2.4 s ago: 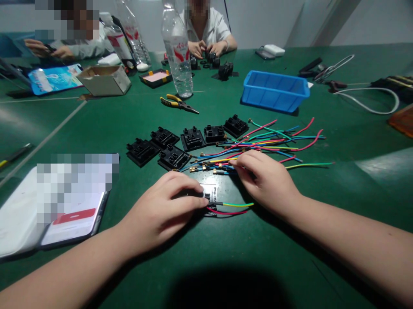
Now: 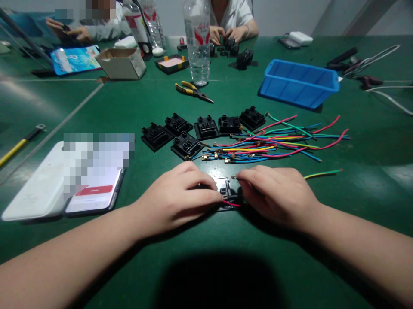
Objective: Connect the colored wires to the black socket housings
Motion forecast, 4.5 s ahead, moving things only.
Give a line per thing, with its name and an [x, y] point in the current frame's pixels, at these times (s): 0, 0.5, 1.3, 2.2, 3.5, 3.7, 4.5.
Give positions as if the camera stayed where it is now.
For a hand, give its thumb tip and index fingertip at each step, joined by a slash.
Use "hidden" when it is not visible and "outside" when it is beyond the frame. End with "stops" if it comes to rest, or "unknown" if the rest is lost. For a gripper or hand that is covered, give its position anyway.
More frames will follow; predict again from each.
green wire with black sleeve: [290, 178] [292, 177] [295, 185] [297, 178] [291, 187] stops
left hand: [212, 202]/[224, 200] [213, 202]/[226, 200] [216, 210]/[231, 206] [215, 205]/[222, 187] [214, 194]/[215, 179] stops
right hand: [243, 186]/[236, 183] [243, 188]/[238, 187] [240, 181]/[247, 180] [245, 175]/[252, 174] [237, 191]/[250, 190] [237, 194]/[253, 191] [237, 195]/[254, 192]

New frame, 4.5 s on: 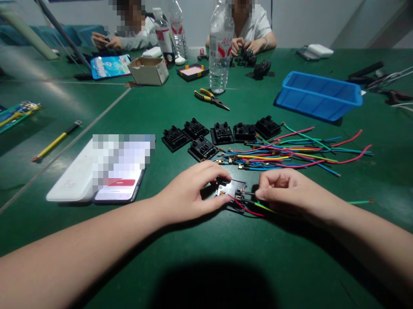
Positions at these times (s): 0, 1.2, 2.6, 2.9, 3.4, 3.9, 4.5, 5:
black socket housing with wires: [231, 195] [232, 196] [236, 204] stops
left hand: [231, 199]/[231, 184] [229, 199]/[231, 185] [233, 218]/[239, 205] [234, 219]/[239, 206] [234, 220]/[239, 205] [233, 217]/[244, 204] stops
right hand: [252, 201]/[269, 200] [251, 201]/[269, 200] [253, 211]/[271, 205] stops

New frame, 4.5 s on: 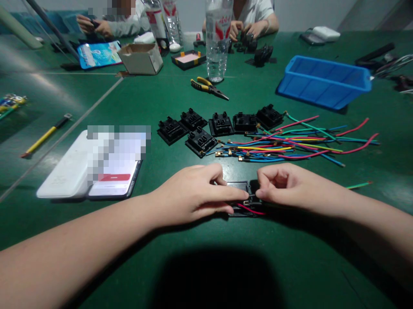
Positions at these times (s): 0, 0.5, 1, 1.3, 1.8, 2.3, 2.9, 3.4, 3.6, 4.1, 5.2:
left hand: [233, 211]/[244, 196] [232, 210]/[244, 197] [232, 210]/[243, 196] [232, 212]/[242, 196] [232, 209]/[244, 195] [231, 209]/[245, 197] [236, 213]/[243, 186] [241, 218]/[240, 186] [238, 202]/[239, 191] [235, 188]/[239, 190] [246, 206]/[243, 188]
right hand: [252, 203]/[274, 196] [252, 202]/[274, 197] [254, 203]/[275, 197] [254, 202]/[275, 197] [251, 203]/[274, 197] [247, 202]/[272, 197] [246, 203]/[274, 197] [240, 203]/[268, 205] stops

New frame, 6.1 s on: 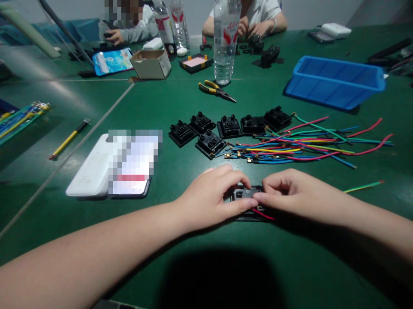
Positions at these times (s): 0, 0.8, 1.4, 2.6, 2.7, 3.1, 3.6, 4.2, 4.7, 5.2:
green wire with black sleeve: [318, 197] [317, 196] [318, 196] [312, 208] stops
red wire with brass terminal: hidden hidden hidden [324, 145] [324, 145] [324, 145] [323, 149] [323, 150] [316, 151] [316, 152]
right hand: [250, 202]/[281, 205] [253, 205]/[282, 206] [254, 203]/[282, 207] [268, 168]/[262, 155] [268, 168]/[262, 156] [268, 168]/[262, 156] [268, 169]/[266, 161] [270, 169]/[263, 159] [273, 164]/[272, 162] [274, 165]/[281, 170]

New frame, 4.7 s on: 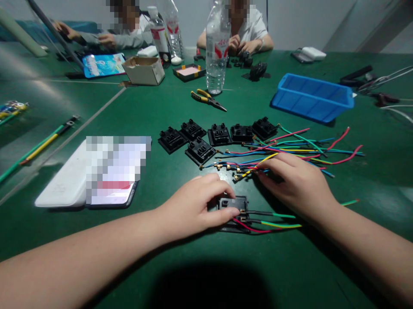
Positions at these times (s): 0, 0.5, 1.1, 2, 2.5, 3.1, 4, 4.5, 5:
red wire with brass terminal: [299, 160] [299, 161] [299, 162] [299, 165] [299, 165] [298, 167] stops
right hand: [261, 172]/[259, 170] [262, 173]/[268, 178] [259, 175]/[259, 174] [254, 179]/[248, 176] [256, 175]/[248, 168] [257, 181]/[251, 179] [257, 177]/[253, 177] [254, 181]/[250, 178] [257, 179]/[253, 178]

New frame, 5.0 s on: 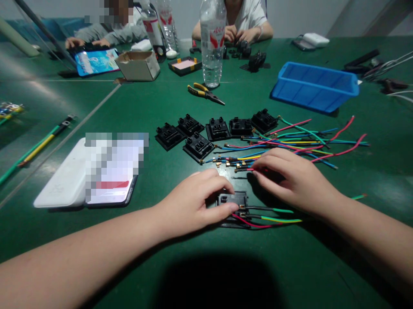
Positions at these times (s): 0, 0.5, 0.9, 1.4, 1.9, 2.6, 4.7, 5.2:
blue wire with brass terminal: hidden hidden [263, 166] [263, 166] [264, 165] [271, 166] [277, 177] [262, 188]
left hand: [237, 207]/[233, 197] [244, 226]/[236, 198] [243, 225]/[235, 198] [240, 219]/[235, 199] [239, 219]/[234, 199] [218, 165]/[216, 173] [215, 184]/[233, 179] [221, 186]/[232, 185]
right hand: [256, 173]/[252, 173] [250, 180]/[256, 190] [270, 157]/[267, 154] [266, 155]/[261, 149] [267, 154]/[267, 153] [275, 165]/[268, 164] [291, 178]/[261, 176] unknown

